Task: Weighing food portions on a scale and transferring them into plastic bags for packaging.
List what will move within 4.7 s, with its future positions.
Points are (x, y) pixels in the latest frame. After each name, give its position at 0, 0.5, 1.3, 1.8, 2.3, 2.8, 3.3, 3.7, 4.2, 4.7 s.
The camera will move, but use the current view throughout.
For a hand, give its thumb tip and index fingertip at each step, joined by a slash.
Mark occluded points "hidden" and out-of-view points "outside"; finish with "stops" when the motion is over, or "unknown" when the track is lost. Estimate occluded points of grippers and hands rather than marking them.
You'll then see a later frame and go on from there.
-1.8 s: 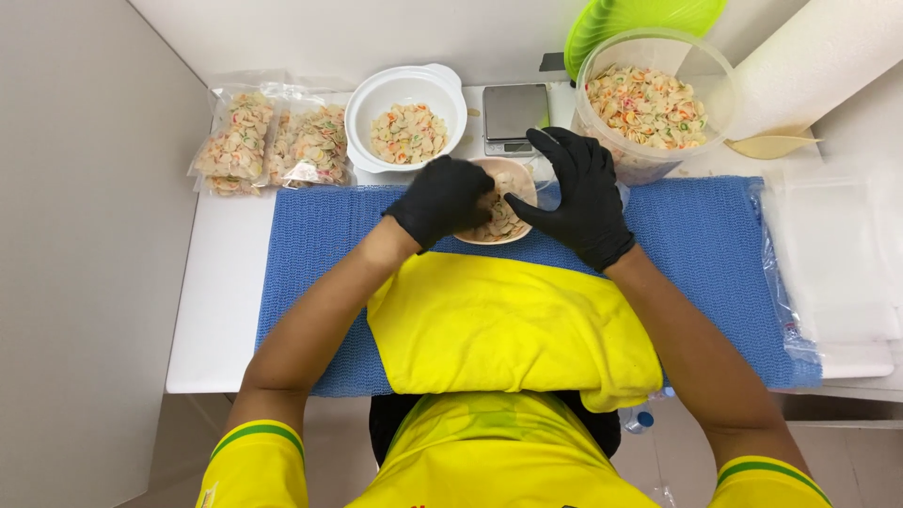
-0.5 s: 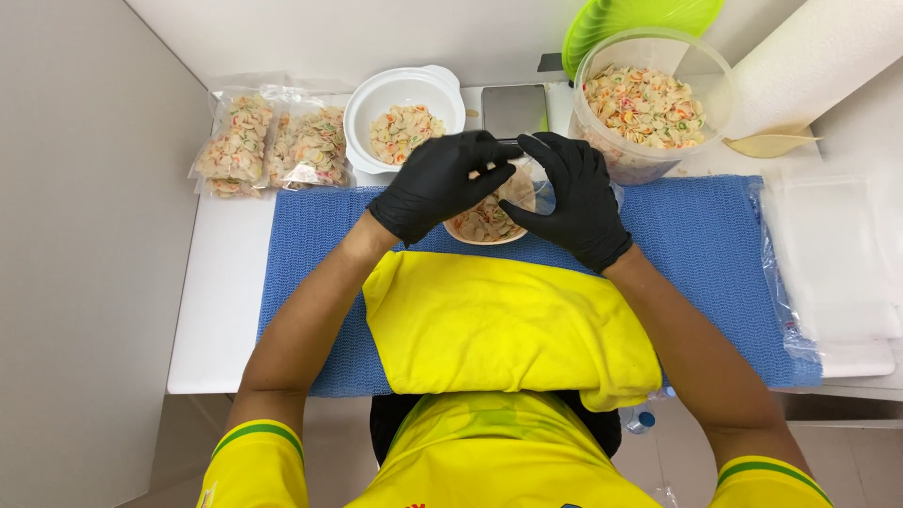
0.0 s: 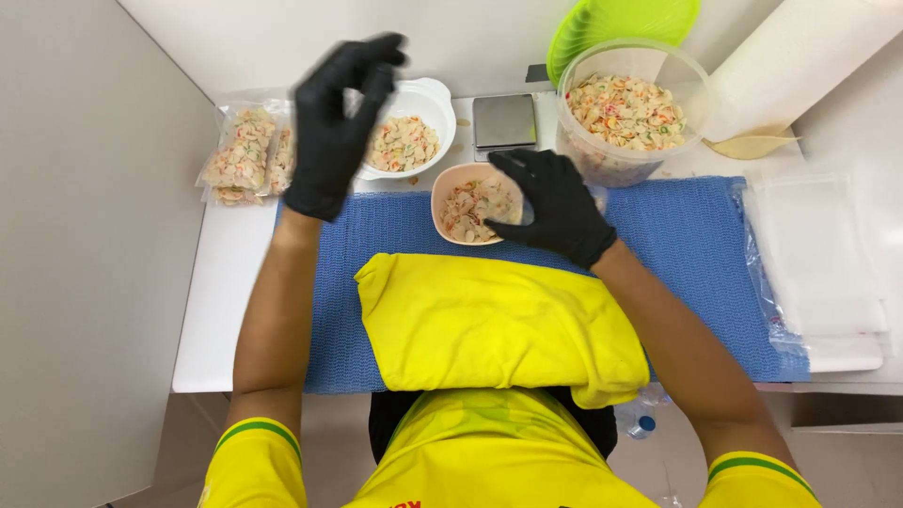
yellow cloth: (499, 325) (499, 325) (499, 325) (505, 323) (565, 334) (537, 324) stops
blue mesh mat: (529, 258) (529, 258) (529, 258) (529, 258) (529, 258) (447, 290) (559, 264) (556, 263) (558, 262) (563, 259)
left hand: (389, 68)/(400, 41) (186, 4)/(214, 10) (313, 286)/(264, 271) (395, 296)/(380, 296) (541, 290)/(540, 273) (303, 308)/(273, 320) (402, 286)/(389, 301) (363, 275)/(366, 280) (435, 301)/(420, 253) (423, 213)/(415, 182)

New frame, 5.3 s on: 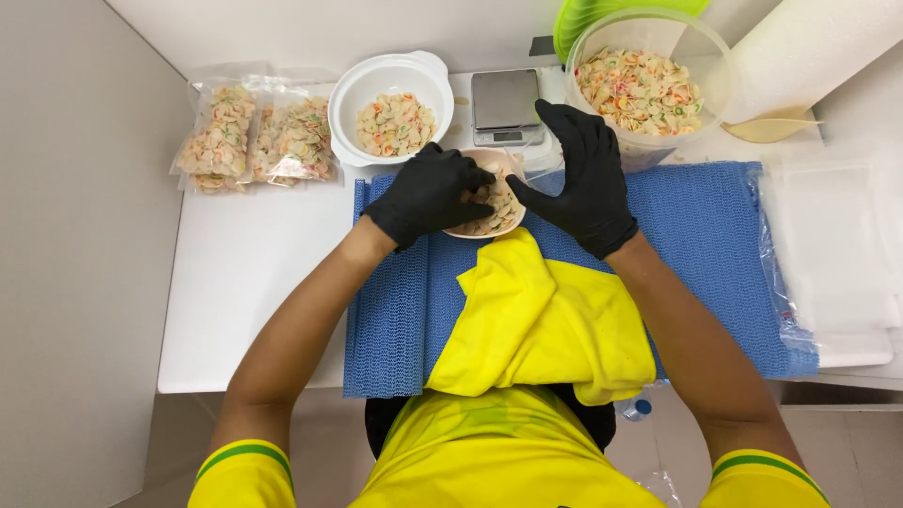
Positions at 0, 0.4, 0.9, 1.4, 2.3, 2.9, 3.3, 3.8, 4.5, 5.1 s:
small clear plastic bag: (540, 158) (531, 167) (528, 171) (532, 172) (530, 176) stops
left hand: (489, 212)/(483, 190) (472, 192)/(469, 186) (460, 172)/(458, 168) (484, 209)/(478, 193) (488, 212)/(479, 193) (470, 199)/(464, 189) (482, 166)/(486, 140) (494, 200)/(478, 185) (465, 186)/(463, 178) (477, 149)/(485, 140)
right hand: (507, 179)/(539, 106) (500, 196)/(519, 121) (497, 207)/(514, 128) (501, 202)/(523, 127) (498, 208)/(518, 134) (495, 206)/(511, 136) stops

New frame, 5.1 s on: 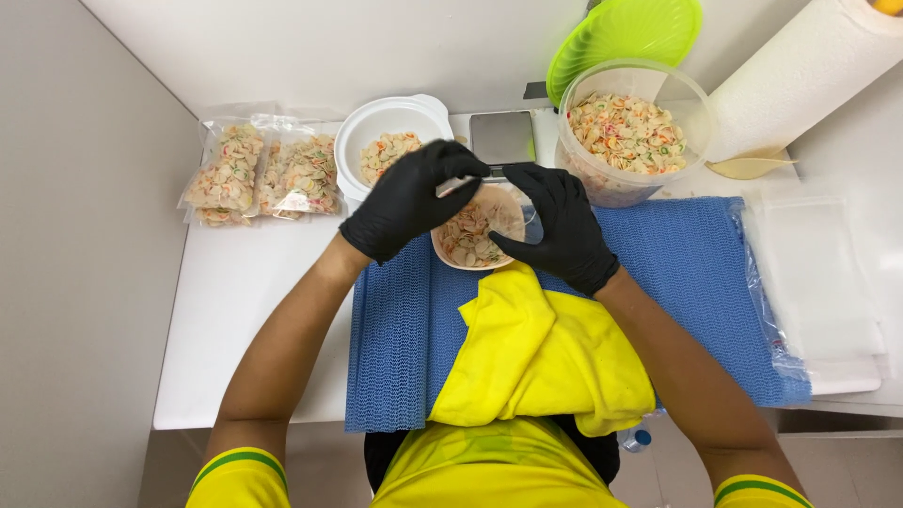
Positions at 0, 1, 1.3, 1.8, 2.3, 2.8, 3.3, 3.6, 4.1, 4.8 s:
left hand: (477, 185)/(484, 176) (468, 203)/(461, 186) (470, 234)/(468, 227) (478, 238)/(468, 226) (494, 212)/(497, 201) (477, 213)/(475, 197) (469, 219)/(470, 211) (495, 198)/(502, 187) (478, 232)/(470, 220) (477, 183)/(483, 177)

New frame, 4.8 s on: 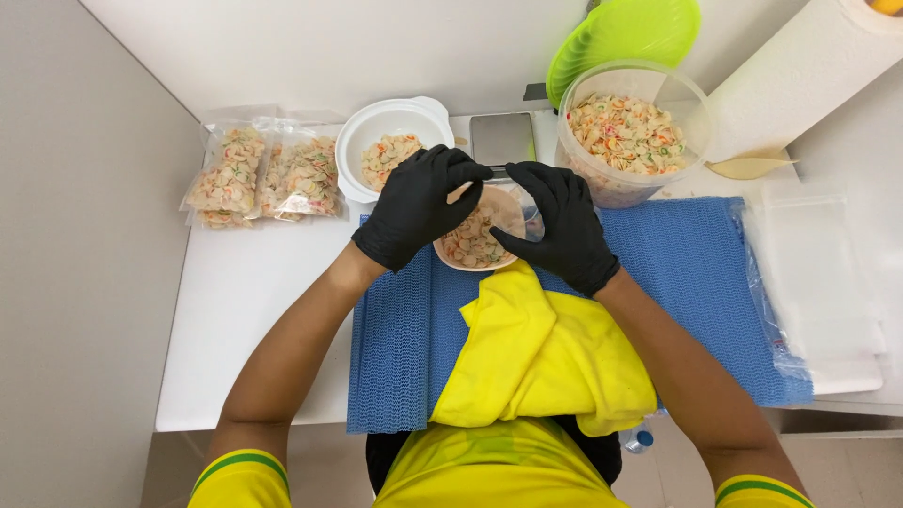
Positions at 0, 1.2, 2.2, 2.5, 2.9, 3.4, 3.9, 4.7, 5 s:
small clear plastic bag: (522, 205) (524, 206) (525, 206) (575, 196) (530, 207) (524, 208) stops
left hand: (477, 185)/(483, 179) (469, 233)/(478, 217) (481, 186)/(489, 160) (478, 179)/(478, 152) (489, 241)/(488, 228) (479, 239)/(473, 223) (483, 193)/(485, 175) (461, 218)/(465, 212) (481, 205)/(495, 191)
right hand: (494, 235)/(513, 169) (496, 235)/(511, 168) (495, 234)/(511, 171) (563, 185)/(583, 135) (497, 236)/(517, 170) (493, 237)/(507, 172) stops

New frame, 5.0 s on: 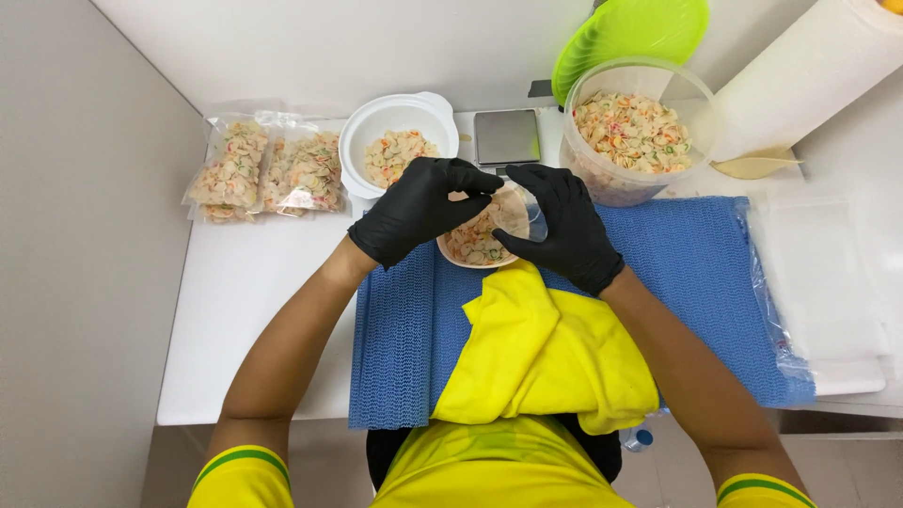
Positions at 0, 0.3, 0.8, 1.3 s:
left hand: (487, 201)/(501, 187) (471, 218)/(475, 208) (471, 216)/(480, 209) (485, 177)/(486, 148)

